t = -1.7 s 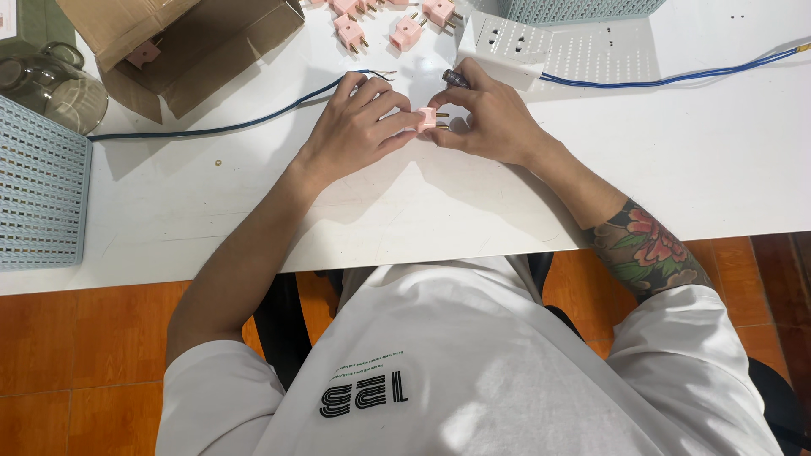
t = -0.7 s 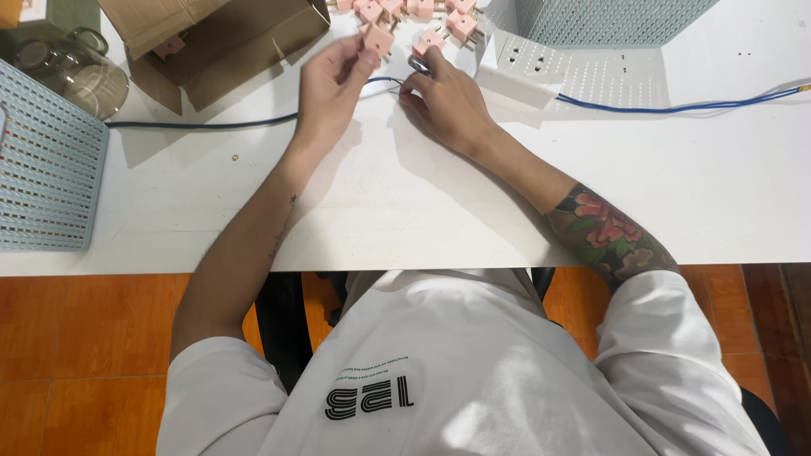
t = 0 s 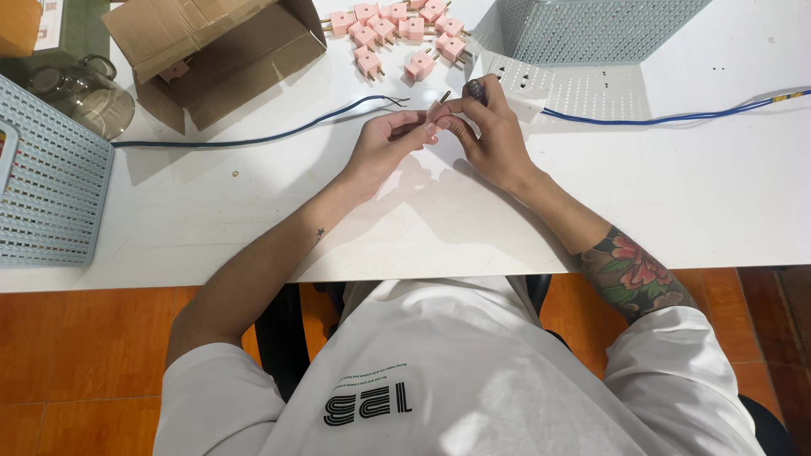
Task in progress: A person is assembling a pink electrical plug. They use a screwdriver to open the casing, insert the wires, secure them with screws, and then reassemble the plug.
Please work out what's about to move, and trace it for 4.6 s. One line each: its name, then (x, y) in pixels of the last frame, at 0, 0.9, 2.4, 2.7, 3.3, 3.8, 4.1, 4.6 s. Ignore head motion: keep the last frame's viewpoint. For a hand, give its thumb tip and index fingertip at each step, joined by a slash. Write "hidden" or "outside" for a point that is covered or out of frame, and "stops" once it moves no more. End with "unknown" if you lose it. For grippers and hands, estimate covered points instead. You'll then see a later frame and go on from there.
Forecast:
pink two-pin plug: (432, 118) (433, 116) (437, 127) (437, 133) (438, 137) (433, 119) (426, 107) (429, 112)
clear-handled screwdriver: (475, 91) (465, 102) (477, 95) (473, 98) (478, 91) (489, 90) (520, 113) (500, 112)
left hand: (432, 128)/(440, 116) (426, 125)/(433, 125) (430, 130)/(440, 131) (431, 133)/(440, 135) (433, 131)/(441, 137) (424, 122)/(435, 127) (414, 114)/(420, 123) (417, 116)/(421, 125)
right hand: (443, 118)/(437, 111) (435, 116)/(438, 107) (441, 118)/(441, 112) (442, 120)/(438, 111) (441, 125)/(443, 114) (447, 128)/(451, 113) (510, 168)/(509, 161) (488, 154)/(484, 152)

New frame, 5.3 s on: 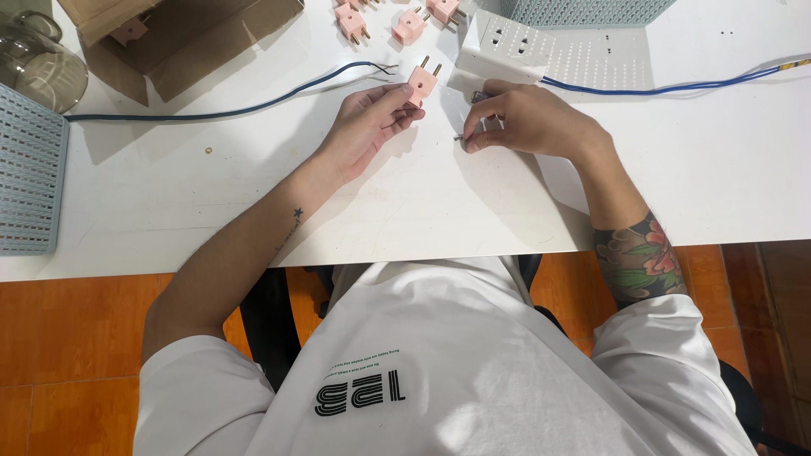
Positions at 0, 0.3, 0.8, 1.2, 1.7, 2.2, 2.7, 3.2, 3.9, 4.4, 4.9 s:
pink two-pin plug: (422, 85) (422, 85) (423, 86) (432, 98) (428, 98) (437, 93) (396, 55) (395, 53) (391, 50) (388, 47) (399, 55)
clear-handled screwdriver: (480, 98) (478, 82) (477, 83) (481, 60) (473, 70) (483, 57) (470, 60) (456, 73) (454, 69) (448, 74) (450, 85)
small metal screw: (457, 138) (456, 130) (456, 126) (440, 101) hidden hidden hidden hidden hidden hidden hidden
left hand: (408, 88)/(414, 99) (408, 88)/(414, 99) (409, 90)/(419, 97) (421, 103)/(432, 100) (424, 103)/(434, 98) (421, 99)/(431, 94) (382, 67)/(389, 62) (383, 66)/(389, 58) (385, 69)/(383, 58) (385, 70)/(377, 64) (394, 78)/(387, 75)
right hand: (470, 148)/(468, 143) (460, 138)/(467, 128) (469, 127)/(462, 123) (445, 106)/(448, 94) (435, 101)/(438, 90) (461, 68)/(473, 20) (479, 68)/(504, 63) (465, 79)/(468, 69) (472, 71)/(467, 55) (447, 101)/(465, 72) (441, 96)/(458, 84)

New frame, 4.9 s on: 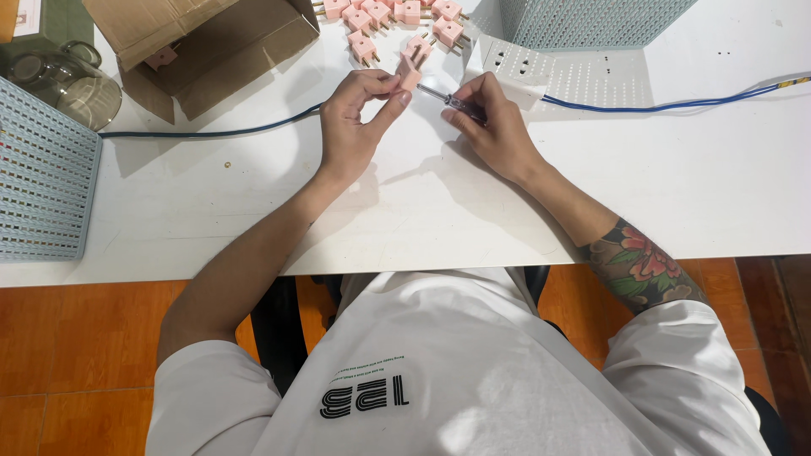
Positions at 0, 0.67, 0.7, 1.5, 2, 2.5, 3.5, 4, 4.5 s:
pink two-pin plug: (408, 75) (414, 81) (414, 81) (414, 81) (411, 79) (411, 76) (377, 67) (324, 62) hidden
clear-handled screwdriver: (456, 103) (451, 105) (451, 105) (456, 106) (457, 100) (454, 99) (441, 118) stops
left hand: (403, 96)/(397, 93) (407, 101)/(402, 95) (407, 101)/(402, 95) (409, 103)/(399, 98) (406, 100)/(397, 95) (405, 98)/(398, 90) (366, 82)/(358, 60) (303, 92)/(248, 52) (155, 90)/(109, 69)
right hand: (448, 113)/(464, 102) (459, 98)/(451, 113) (463, 95)/(450, 115) (444, 114)/(444, 94) (447, 108)/(461, 104) (454, 102)/(452, 103) (438, 126)/(436, 113) (328, 65)/(321, 37) (205, 69)/(197, 65)

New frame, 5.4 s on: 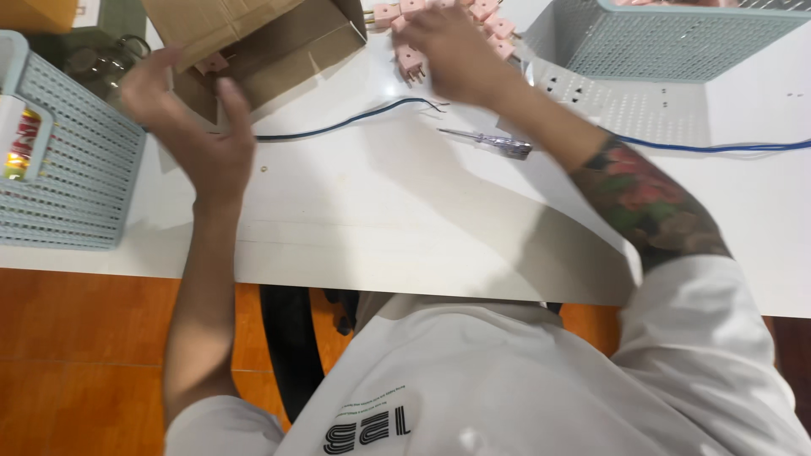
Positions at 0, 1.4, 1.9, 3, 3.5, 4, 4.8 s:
left hand: (220, 80)/(168, 54) (476, 167)/(489, 134) (475, 164)/(482, 133) (470, 161)/(485, 121) (471, 162)/(485, 129) (477, 160)/(482, 123) (481, 169)/(489, 132)
right hand: (445, 63)/(397, 46) (485, 171)/(488, 132) (486, 168)/(485, 130) (483, 167)/(482, 132) (484, 168)/(484, 133) (487, 160)/(490, 122) (481, 168)/(489, 142)

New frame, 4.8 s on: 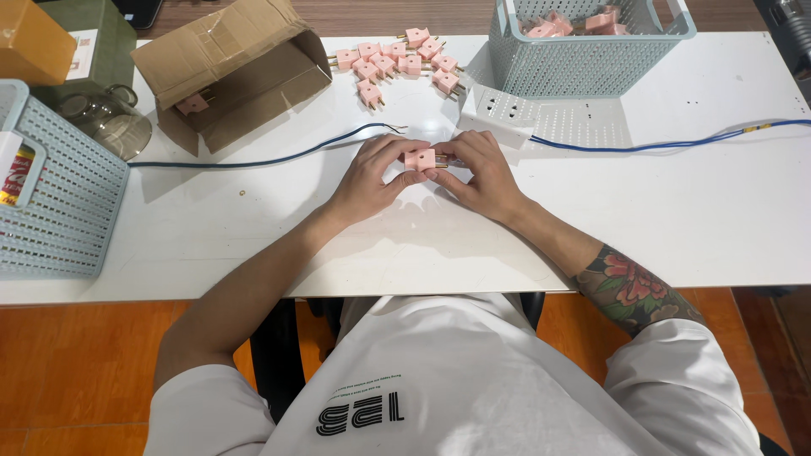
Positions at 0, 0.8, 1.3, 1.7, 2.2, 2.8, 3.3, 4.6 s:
clear-handled screwdriver: (448, 157) (448, 157) (463, 134) (460, 129) (448, 141) (427, 142) (432, 150) (436, 155)
pink two-pin plug: (421, 160) (423, 158) (416, 163) (424, 176) (426, 179) stops
left hand: (426, 174)/(429, 142) (419, 170)/(427, 141) (414, 174)/(412, 157) (428, 187)/(426, 166) (428, 189)/(425, 170) (428, 192)/(423, 175) stops
right hand: (427, 173)/(432, 151) (432, 171)/(436, 147) (461, 146)/(463, 135) (466, 132)/(468, 98) (452, 148)/(458, 125) (425, 153)/(421, 122) (439, 134)/(420, 131) (444, 143)/(433, 126)

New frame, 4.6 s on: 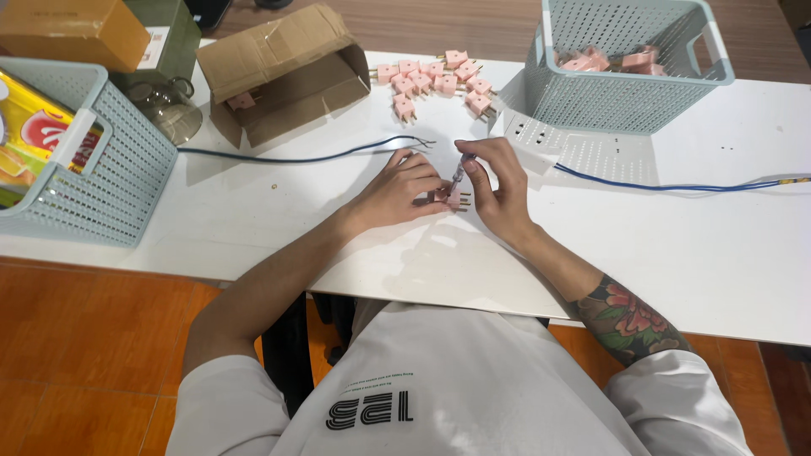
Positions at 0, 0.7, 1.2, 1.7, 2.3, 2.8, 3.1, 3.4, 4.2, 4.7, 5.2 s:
clear-handled screwdriver: (460, 171) (462, 170) (462, 170) (464, 166) (479, 176) (482, 165) (479, 163) (479, 169) (493, 169) (473, 188) (474, 189)
pink two-pin plug: (450, 199) (450, 199) (453, 194) (452, 192) (446, 177) (445, 167) (446, 161) (450, 161) (425, 162) (423, 151) (424, 152)
left hand: (448, 209)/(443, 192) (453, 209)/(450, 184) (457, 205)/(444, 190) (455, 202)/(448, 184) (444, 190)/(446, 162) (444, 179)/(443, 144) (441, 173)/(444, 150) (436, 182)/(438, 164) (432, 175)/(435, 152) (432, 161)/(431, 143) (433, 162)/(431, 145)
right hand: (470, 161)/(460, 144) (471, 157)/(455, 141) (463, 165)/(452, 153) (466, 157)/(455, 139) (452, 192)/(455, 169) (450, 182)/(454, 158) (450, 177)/(450, 151) (455, 171)/(461, 160) (464, 175)/(469, 176) (446, 197)/(452, 189) (456, 189)/(452, 183)

